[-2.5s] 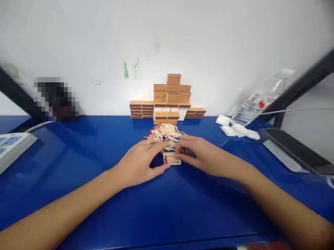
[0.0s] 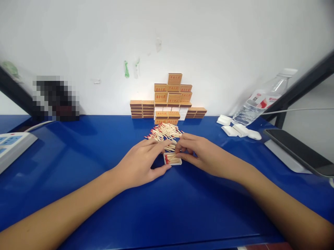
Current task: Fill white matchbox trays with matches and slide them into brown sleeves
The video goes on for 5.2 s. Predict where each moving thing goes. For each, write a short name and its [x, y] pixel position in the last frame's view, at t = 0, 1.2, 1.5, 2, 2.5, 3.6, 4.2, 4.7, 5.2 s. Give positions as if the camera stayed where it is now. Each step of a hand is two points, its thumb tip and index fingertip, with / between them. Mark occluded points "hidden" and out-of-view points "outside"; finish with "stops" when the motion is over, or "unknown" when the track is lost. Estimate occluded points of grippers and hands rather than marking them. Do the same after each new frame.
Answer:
white matchbox tray with matches: [173, 159] [174, 161] [177, 170] [172, 157] [173, 158] [174, 158] [173, 167] [173, 160] [160, 136]
left hand: [170, 165]/[174, 143] [171, 166]/[177, 145] [172, 177]/[179, 156] [168, 162]/[174, 142] [170, 164]/[174, 143] [170, 164]/[175, 142] [168, 171]/[180, 147] [168, 166]/[177, 143] [155, 141]/[157, 120]
right hand: [178, 154]/[178, 158] [178, 150]/[179, 153] [178, 148]/[180, 147] [186, 143]/[188, 146] [183, 144]/[184, 146] [180, 156]/[183, 159] [179, 153]/[181, 156] [177, 150]/[180, 155] [172, 150]/[178, 151]

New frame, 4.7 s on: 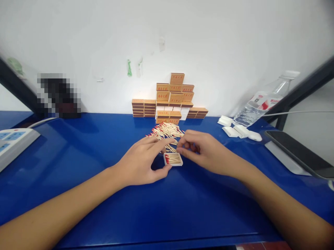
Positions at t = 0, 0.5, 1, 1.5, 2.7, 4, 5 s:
white matchbox tray with matches: [173, 160] [161, 136] [169, 153] [170, 155] [173, 154] [172, 149] [174, 152]
left hand: [169, 165]/[178, 143] [156, 141]/[159, 120] [164, 157]/[171, 137] [167, 159]/[173, 136] [169, 159]/[175, 136] [167, 156]/[170, 132] [169, 157]/[173, 135]
right hand: [177, 150]/[180, 154] [172, 150]/[178, 151] [183, 146]/[189, 151] [174, 153]/[176, 156] [177, 151]/[179, 155] [181, 150]/[185, 155] [178, 153]/[182, 157]

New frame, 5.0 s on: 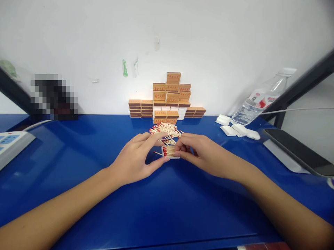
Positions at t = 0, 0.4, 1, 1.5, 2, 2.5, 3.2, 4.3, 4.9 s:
white matchbox tray with matches: [171, 152] [172, 154] [171, 151] [167, 142] [166, 148] [169, 149] [171, 151] [172, 150] [173, 153]
red-tipped wooden match: hidden hidden hidden [179, 151] [179, 149] [181, 164] [181, 164] hidden hidden
left hand: [166, 157]/[170, 134] [168, 160]/[172, 136] [167, 157]/[169, 134] [163, 149]/[161, 129] [163, 153]/[164, 131] [166, 155]/[166, 132] [168, 157]/[169, 133] [167, 156]/[168, 134] [168, 158]/[170, 136]
right hand: [175, 153]/[179, 157] [175, 152]/[178, 156] [178, 147]/[175, 149] [184, 149]/[188, 154] [187, 145]/[190, 149] [177, 144]/[179, 148] [177, 148]/[177, 151] [178, 146]/[176, 149] [176, 149]/[177, 152]

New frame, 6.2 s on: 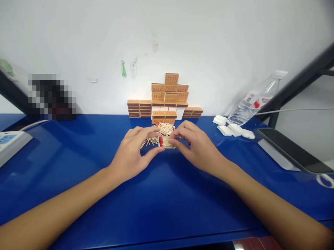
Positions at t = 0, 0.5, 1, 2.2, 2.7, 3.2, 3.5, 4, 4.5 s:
white matchbox tray with matches: [167, 142] [164, 139] [168, 144] [164, 138] [166, 142] [166, 142] [165, 142] [166, 145] [165, 154]
left hand: [162, 148]/[161, 130] [160, 144]/[157, 130] [164, 150]/[163, 133] [160, 144]/[156, 129] [162, 149]/[160, 132] [162, 148]/[160, 132] [163, 148]/[159, 131] [163, 150]/[160, 133] [163, 160]/[167, 141]
right hand: [172, 140]/[170, 142] [176, 148]/[178, 151] [175, 143]/[176, 145] [176, 137]/[177, 139] [175, 144]/[173, 147] [175, 143]/[176, 146] [174, 146]/[169, 146] [172, 150]/[163, 148] [172, 173]/[163, 162]

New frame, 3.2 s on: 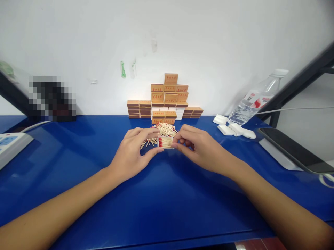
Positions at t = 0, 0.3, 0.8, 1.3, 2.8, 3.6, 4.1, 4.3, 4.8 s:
white matchbox tray with matches: [166, 142] [165, 142] [166, 145] [165, 154] [167, 155] [166, 154] [167, 156] [167, 156] [166, 154]
left hand: [162, 148]/[160, 132] [163, 148]/[159, 131] [163, 150]/[160, 133] [163, 160]/[167, 142] [162, 160]/[168, 142] [162, 160]/[167, 143] [163, 162]/[169, 145] [163, 160]/[167, 144] [162, 159]/[166, 140]
right hand: [175, 144]/[176, 147] [174, 146]/[169, 146] [172, 150]/[163, 149] [172, 173]/[163, 162] [171, 163]/[164, 156] [172, 160]/[171, 161] [171, 143]/[174, 144] [175, 142]/[177, 144] [178, 144]/[180, 147]

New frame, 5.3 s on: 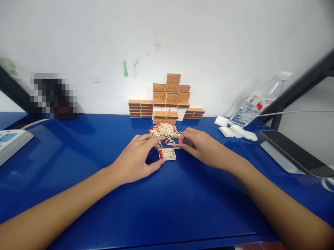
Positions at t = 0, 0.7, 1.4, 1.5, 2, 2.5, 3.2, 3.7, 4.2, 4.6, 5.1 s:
left hand: [163, 159]/[167, 140] [164, 165]/[171, 144] [164, 163]/[170, 142] [164, 163]/[170, 142] [164, 163]/[170, 140] [164, 161]/[169, 138] [162, 158]/[168, 136] [162, 156]/[166, 134] stops
right hand: [181, 144]/[182, 147] [176, 142]/[177, 143] [180, 145]/[183, 150] [176, 146]/[179, 150] [174, 155]/[175, 158] [176, 157]/[176, 160] [181, 145]/[181, 148] [177, 148]/[177, 149] [175, 147]/[175, 150] [174, 150]/[173, 154] [193, 129]/[193, 131]

